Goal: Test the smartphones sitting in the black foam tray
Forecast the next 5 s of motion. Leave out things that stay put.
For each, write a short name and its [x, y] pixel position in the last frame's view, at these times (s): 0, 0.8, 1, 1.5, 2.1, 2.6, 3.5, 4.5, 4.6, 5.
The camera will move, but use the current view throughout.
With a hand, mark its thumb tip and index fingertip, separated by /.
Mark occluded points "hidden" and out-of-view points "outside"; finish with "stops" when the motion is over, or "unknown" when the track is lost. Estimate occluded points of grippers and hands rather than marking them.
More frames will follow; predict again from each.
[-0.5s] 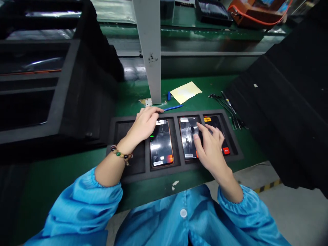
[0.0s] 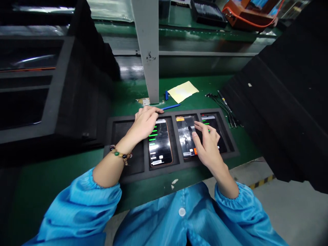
left hand: [155, 113]/[163, 113] [153, 143]/[161, 139] [151, 141]/[158, 136] [157, 144]/[168, 135] [148, 145]/[156, 135] [147, 150]/[157, 139] [146, 167]/[157, 153] [149, 156]/[153, 143] [149, 158]/[155, 146] [147, 161]/[156, 150]
right hand: [194, 133]/[193, 124] [227, 142]/[220, 133] [226, 137]/[219, 127] [229, 139]/[221, 129] [225, 139]/[218, 132] [227, 147]/[219, 138] [225, 149]/[215, 140] [229, 137]/[224, 127] [230, 143]/[223, 134] [226, 149]/[219, 141]

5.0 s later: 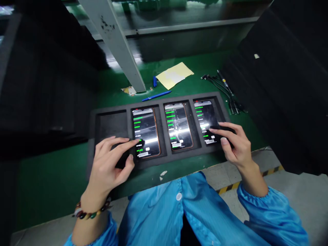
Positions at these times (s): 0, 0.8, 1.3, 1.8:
right hand: [221, 139]/[212, 130] [215, 133]/[209, 120] [218, 136]/[210, 124] [207, 145]/[195, 136]

